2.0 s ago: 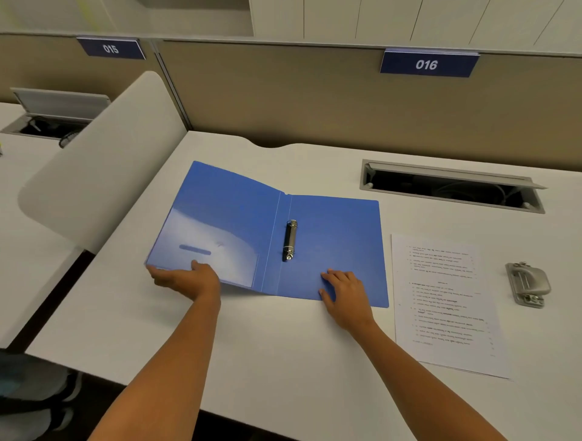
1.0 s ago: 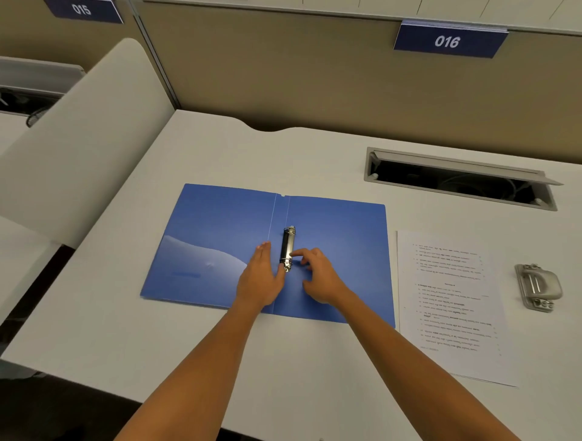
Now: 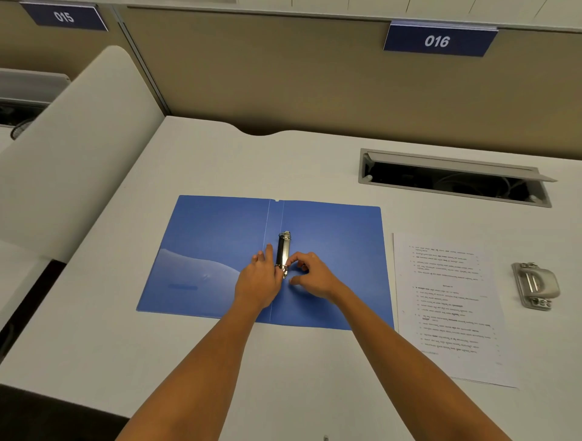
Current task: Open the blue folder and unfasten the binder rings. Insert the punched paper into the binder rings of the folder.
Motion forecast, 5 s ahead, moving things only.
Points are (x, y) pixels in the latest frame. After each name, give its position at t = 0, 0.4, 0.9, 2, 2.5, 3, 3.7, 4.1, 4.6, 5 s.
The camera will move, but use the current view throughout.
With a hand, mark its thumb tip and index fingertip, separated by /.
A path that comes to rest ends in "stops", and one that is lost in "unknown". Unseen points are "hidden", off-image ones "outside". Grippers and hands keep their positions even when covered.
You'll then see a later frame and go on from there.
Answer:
stack of punched printed paper: (450, 303) (450, 303) (450, 303) (445, 304) (454, 305) (478, 276) (499, 271) (503, 275) (433, 266) (362, 256)
left hand: (279, 264)/(267, 242) (277, 265)/(268, 247) (281, 267)/(275, 249) (416, 332)/(406, 284) (419, 330)/(406, 284) (470, 264)/(446, 251) (483, 278)/(472, 257) (481, 280)/(466, 260) (406, 254)/(398, 257) (317, 246)/(313, 245)
right hand: (290, 282)/(287, 268) (291, 281)/(288, 269) (324, 264)/(327, 249) (462, 301)/(512, 315) (487, 301)/(497, 295) (527, 287)/(527, 272) (521, 289)/(552, 272) (525, 291)/(541, 275) (472, 271)/(466, 270) (390, 251)/(389, 251)

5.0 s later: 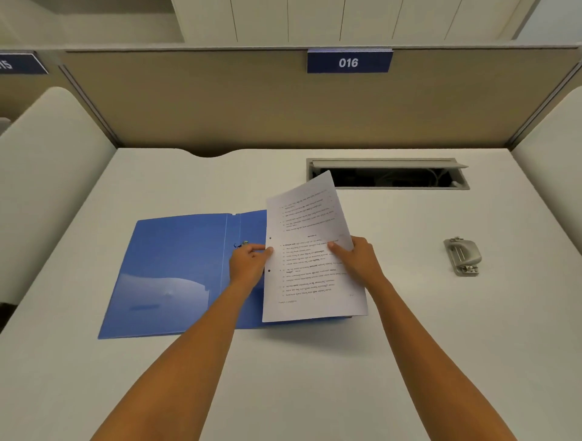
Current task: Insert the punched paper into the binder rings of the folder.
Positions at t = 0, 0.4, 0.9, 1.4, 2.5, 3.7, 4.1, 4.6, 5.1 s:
stack of punched printed paper: (311, 252) (278, 248) (273, 244) (275, 242) (278, 243) (285, 257) (278, 252) (276, 246) (280, 250)
left hand: (269, 248)/(266, 248) (241, 246)/(237, 248) (237, 248)/(237, 259) (243, 242)/(239, 254) (239, 242)/(239, 252) (244, 256)/(241, 266) (239, 265)/(231, 270) (239, 275)/(235, 284) (246, 281)/(243, 287)
right hand: (330, 241)/(331, 243) (296, 234)/(300, 235) (290, 230)/(296, 227) (291, 227)/(297, 225) (293, 230)/(302, 228) (305, 244)/(311, 241) (299, 237)/(305, 232) stops

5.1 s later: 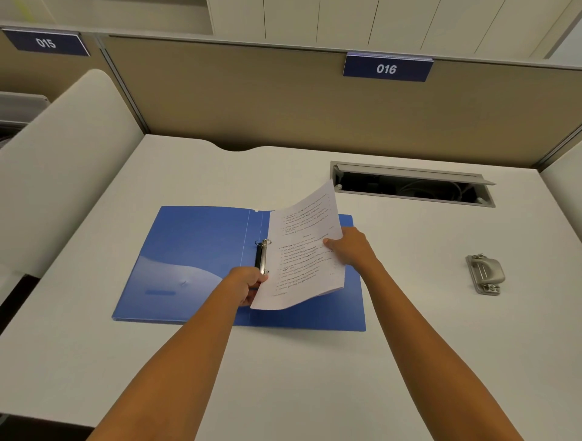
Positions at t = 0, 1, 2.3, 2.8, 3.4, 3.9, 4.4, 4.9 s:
blue ring binder folder: (246, 266) (246, 266) (294, 288) (309, 293) stops
stack of punched printed paper: (303, 250) (307, 268) (352, 282) (363, 284) (361, 286) (355, 283) (366, 283) (368, 281)
left hand: (266, 278)/(262, 283) (273, 271)/(252, 274) (325, 303)/(313, 299) (333, 306)/(319, 305) (334, 303)/(313, 291) (338, 269)/(339, 271) (350, 267)/(350, 268) (354, 269)/(351, 267)
right hand: (323, 239)/(328, 235) (336, 271)/(351, 262) (374, 293)/(397, 284) (369, 331)/(412, 327) (365, 325)/(398, 300) (332, 324)/(351, 289) (350, 299)/(366, 276) (356, 298)/(370, 276)

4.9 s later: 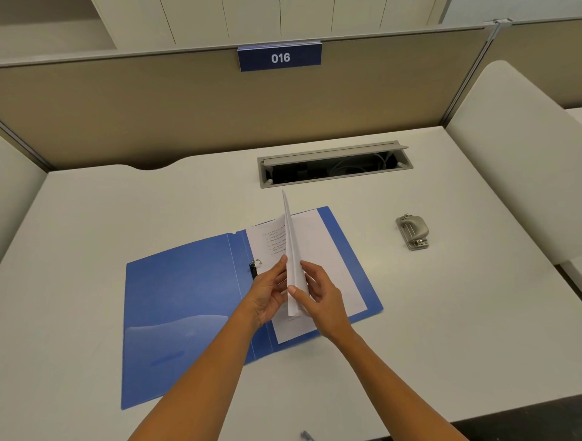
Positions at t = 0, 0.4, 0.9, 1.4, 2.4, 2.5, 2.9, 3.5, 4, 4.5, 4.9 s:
stack of punched printed paper: (302, 268) (302, 267) (279, 277) (263, 287) (267, 286) (268, 286) (269, 284) (265, 285) (259, 286) stops
left hand: (287, 261)/(288, 259) (285, 267)/(285, 268) (218, 287)/(219, 290) (177, 315)/(172, 325) (268, 260)/(276, 259) (269, 259)/(277, 258) (261, 264)/(266, 266) (187, 294)/(193, 299) (163, 314)/(172, 318) (201, 284)/(192, 286) (239, 272)/(238, 271)
right hand: (289, 289)/(301, 263) (303, 283)/(316, 263) (343, 285)/(346, 277) (343, 286)/(348, 280) (279, 296)/(287, 277) (280, 294)/(288, 275) (291, 282)/(305, 262) (328, 289)/(336, 279) (330, 289)/(335, 282) (296, 289)/(302, 275) (245, 305)/(255, 286)

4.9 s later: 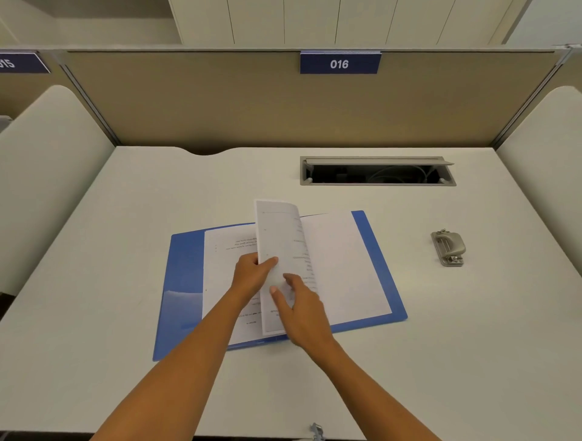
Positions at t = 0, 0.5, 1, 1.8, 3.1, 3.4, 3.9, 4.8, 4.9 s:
stack of punched printed paper: (291, 272) (291, 275) (289, 274) (266, 274) (247, 281) (249, 282) (252, 280) (306, 264) (320, 263)
left hand: (274, 256)/(273, 255) (229, 272)/(228, 281) (212, 278)/(210, 285) (235, 287)/(197, 287) (238, 295)/(197, 291) (235, 294)/(199, 294) (230, 286)/(216, 284) (290, 235)/(304, 246) (289, 234)/(303, 244)
right hand: (279, 285)/(289, 271) (344, 297)/(383, 285) (345, 298)/(382, 287) (279, 280)/(290, 266) (280, 289)/(287, 272) (297, 290)/(310, 275) (296, 286)/(311, 278) (335, 255)/(330, 271) (342, 250)/(331, 266)

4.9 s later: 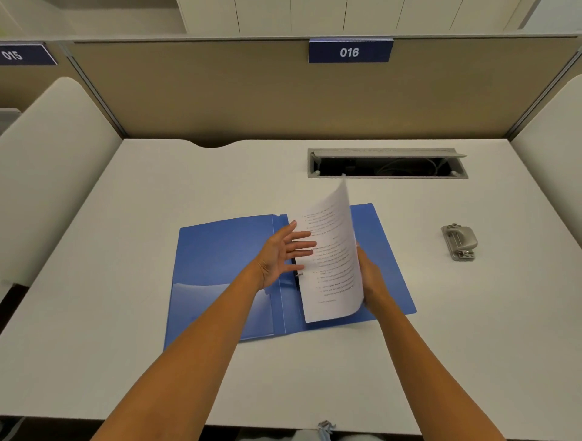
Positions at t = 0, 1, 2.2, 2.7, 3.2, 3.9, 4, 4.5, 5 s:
stack of punched printed paper: (328, 256) (342, 263) stops
left hand: (298, 227)/(311, 238) (292, 265)/(275, 249) (300, 259)/(290, 264) (298, 263)/(289, 263) (296, 266)/(287, 264) (301, 264)/(298, 259) (300, 264)/(293, 261) (298, 267)/(289, 264) (304, 262)/(298, 259)
right hand: (351, 243)/(339, 259) (376, 272)/(386, 265) (352, 277)/(382, 259) stops

